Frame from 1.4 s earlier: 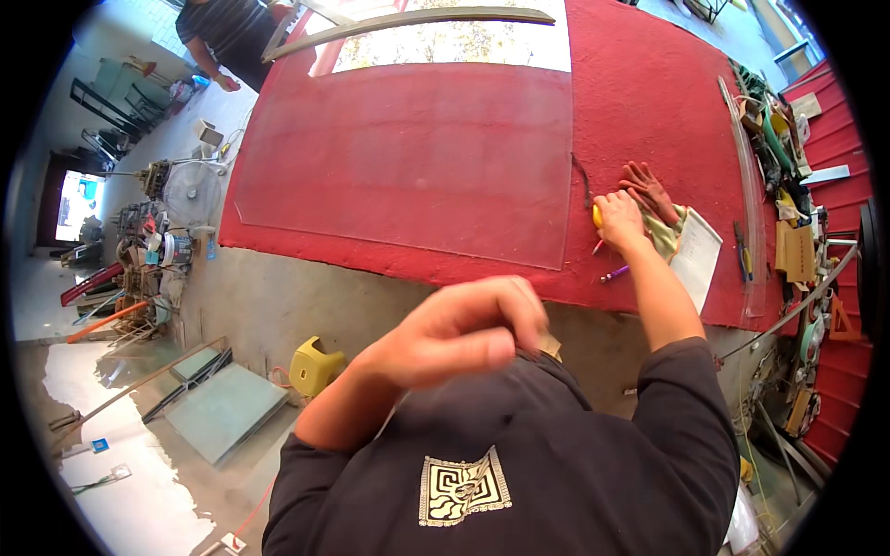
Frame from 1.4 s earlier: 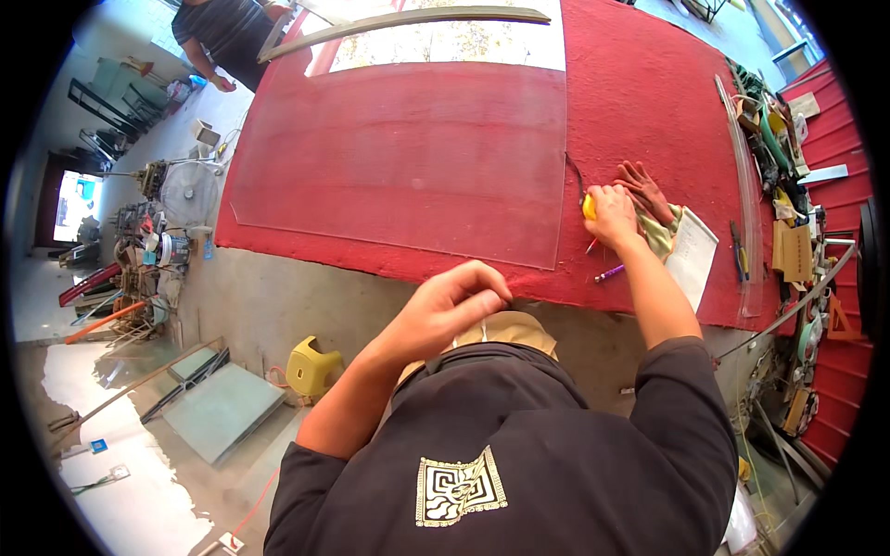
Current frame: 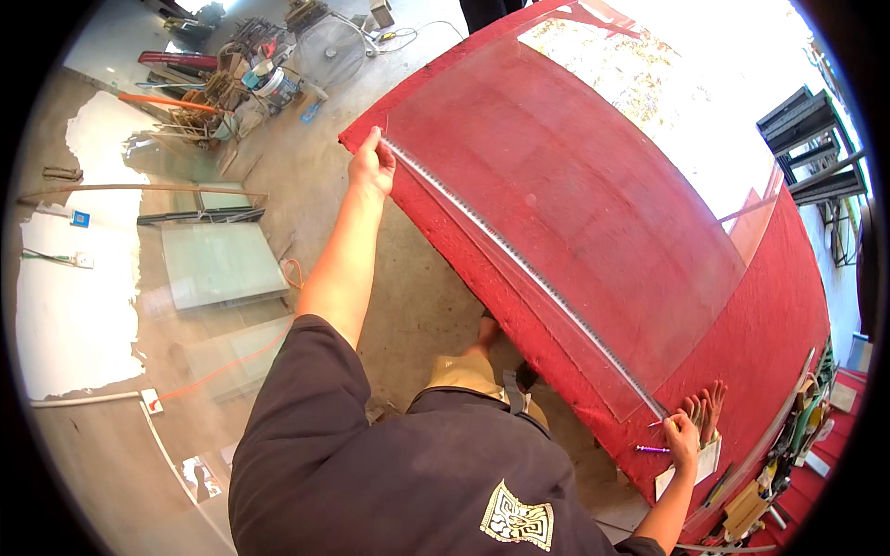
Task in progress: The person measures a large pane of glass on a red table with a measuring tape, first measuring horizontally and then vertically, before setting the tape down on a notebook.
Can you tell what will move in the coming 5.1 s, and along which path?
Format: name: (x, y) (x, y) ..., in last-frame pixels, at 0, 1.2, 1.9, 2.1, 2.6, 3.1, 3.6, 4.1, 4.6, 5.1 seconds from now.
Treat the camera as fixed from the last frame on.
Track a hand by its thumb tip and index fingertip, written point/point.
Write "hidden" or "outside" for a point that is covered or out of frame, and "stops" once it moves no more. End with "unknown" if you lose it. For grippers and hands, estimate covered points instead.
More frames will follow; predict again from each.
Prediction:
yellow tape measure: (670, 424) (670, 370) (677, 389) (677, 390) (676, 390) (674, 388) (673, 387) (671, 385) (670, 382) (667, 377)
left hand: (378, 130)/(379, 137) (481, 235)/(466, 220) (474, 229)/(457, 213) (473, 227)/(456, 212) (472, 227)/(456, 213) (470, 225)/(453, 211) (470, 223)/(454, 211) (468, 224)/(452, 211) (467, 221)/(451, 209) (461, 220)/(440, 202)
right hand: (666, 419)/(667, 423) (664, 361)/(673, 369) (672, 383)/(680, 388) (671, 384)/(678, 389) (670, 386)/(678, 392) (669, 386)/(678, 388) (670, 384)/(676, 387) (668, 383)/(675, 386) (668, 388)/(671, 386) (671, 387)/(672, 378)

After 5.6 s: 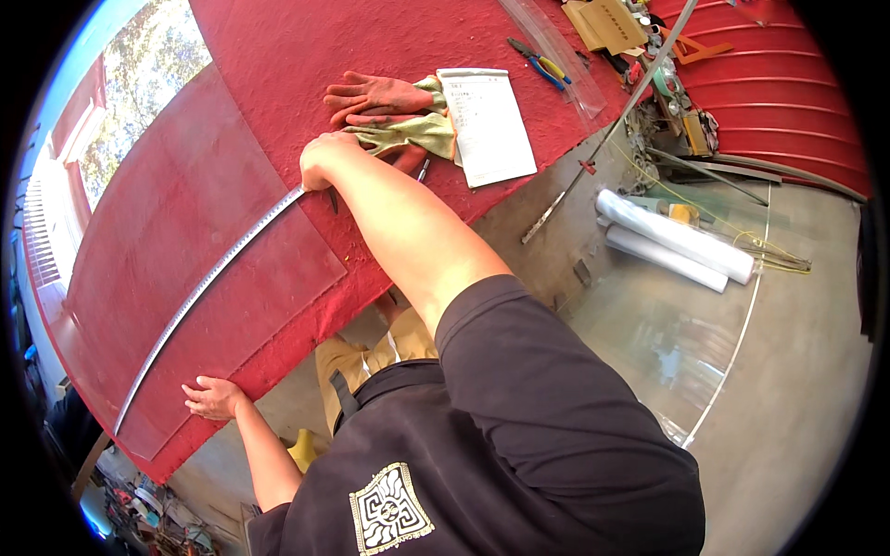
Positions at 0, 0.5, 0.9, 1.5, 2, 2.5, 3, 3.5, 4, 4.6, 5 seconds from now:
yellow tape measure: (310, 181) (310, 181) (312, 176) (313, 173) (313, 170) (312, 175) (337, 219) (347, 289) (371, 337) (304, 271) (326, 289)

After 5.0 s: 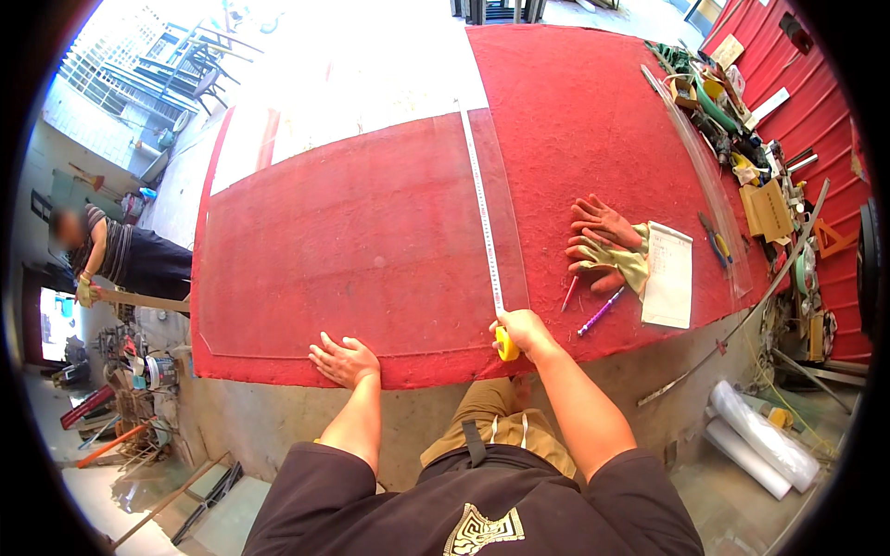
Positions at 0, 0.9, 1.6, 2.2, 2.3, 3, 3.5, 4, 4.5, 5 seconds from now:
yellow tape measure: (505, 343) (517, 371) (512, 374) (521, 390) stops
right hand: (500, 312)/(494, 331) (508, 339)/(504, 358) (507, 340)/(502, 365) (510, 353)/(509, 379) stops

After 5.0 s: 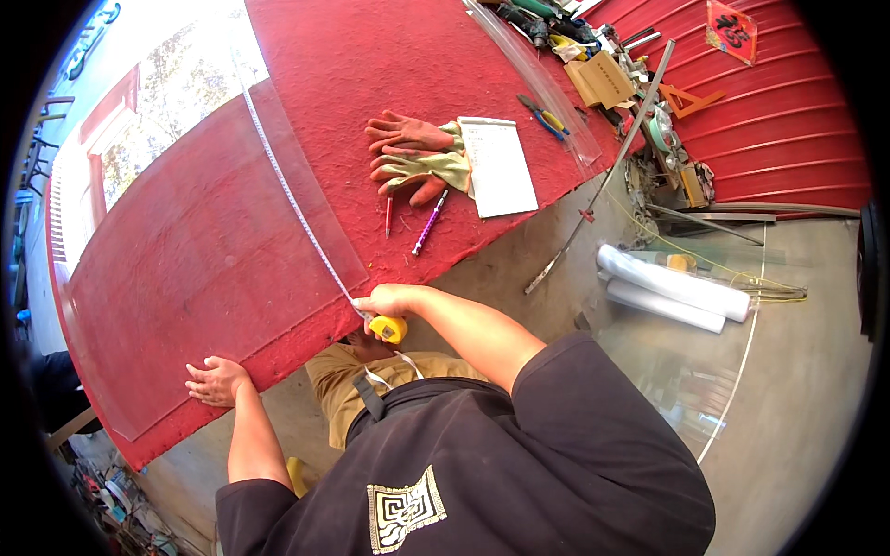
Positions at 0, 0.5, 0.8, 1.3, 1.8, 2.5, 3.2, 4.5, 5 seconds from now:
yellow tape measure: (387, 328) (387, 328) (389, 328) (388, 327) (388, 327) (389, 327) (390, 327) (387, 326) (354, 332)
right hand: (354, 301)/(369, 332) (354, 302)/(369, 330) (356, 301)/(370, 331) (355, 302)/(370, 331) (356, 302)/(371, 331) (357, 301)/(371, 330) (357, 301)/(372, 330) (359, 296)/(368, 323) (340, 304)/(350, 313)

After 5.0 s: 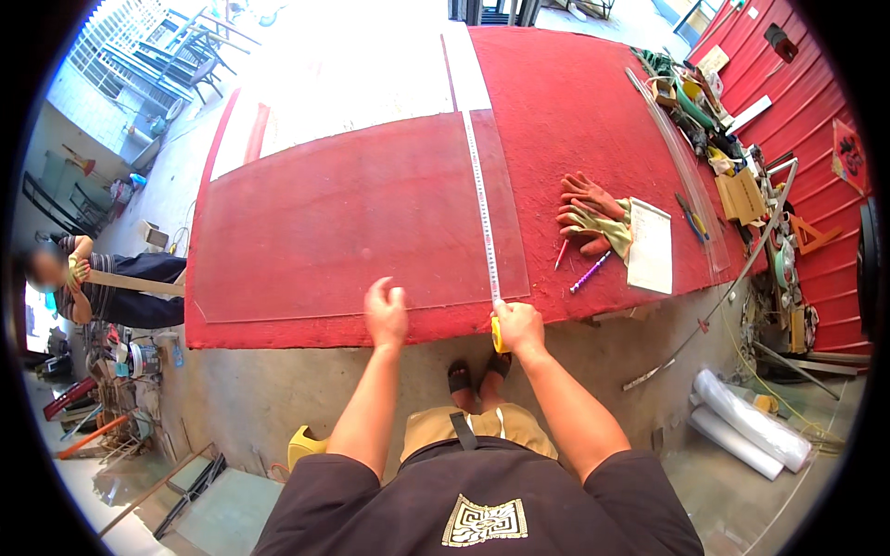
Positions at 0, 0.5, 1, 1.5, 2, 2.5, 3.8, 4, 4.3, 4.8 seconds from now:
yellow tape measure: (498, 332) (462, 393) (414, 362) (376, 341) (376, 341) (375, 341) (368, 341) (367, 341) (372, 342) (521, 391)
left hand: (397, 290)/(390, 279) (437, 308)/(448, 308) (396, 321)/(411, 331) (357, 300)/(371, 310) (356, 302)/(371, 312) (356, 303)/(370, 313) (352, 301)/(366, 311) (351, 301)/(366, 311) (351, 304)/(367, 313) (515, 346)/(527, 347)
right hand: (499, 303)/(500, 317) (459, 352)/(463, 358) (472, 378)/(467, 379) (506, 429)/(511, 422) (510, 454)/(511, 451) (696, 402)/(704, 402) (594, 431)/(586, 435) (566, 421)/(557, 424) (553, 413)/(549, 417) (531, 374)/(505, 369)

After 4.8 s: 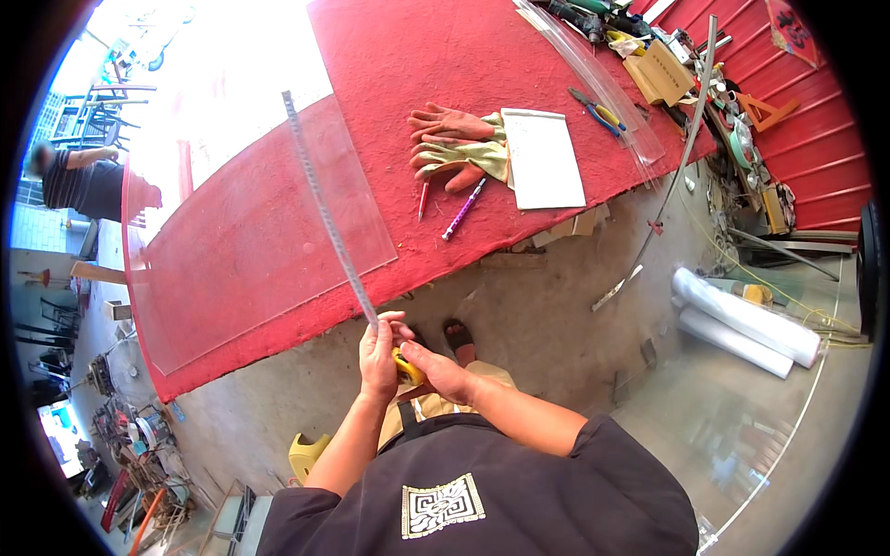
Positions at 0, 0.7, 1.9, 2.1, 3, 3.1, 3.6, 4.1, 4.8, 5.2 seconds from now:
yellow tape measure: (406, 367) (524, 167) (518, 170) stops
left hand: (380, 322)/(399, 318) (416, 414)/(409, 412) (379, 406)/(396, 402) (377, 406)/(390, 401) unknown
right hand: (408, 348)/(390, 345) (507, 169)/(532, 155) (502, 169)/(522, 152) (501, 169)/(522, 152) (501, 175)/(520, 159) stops

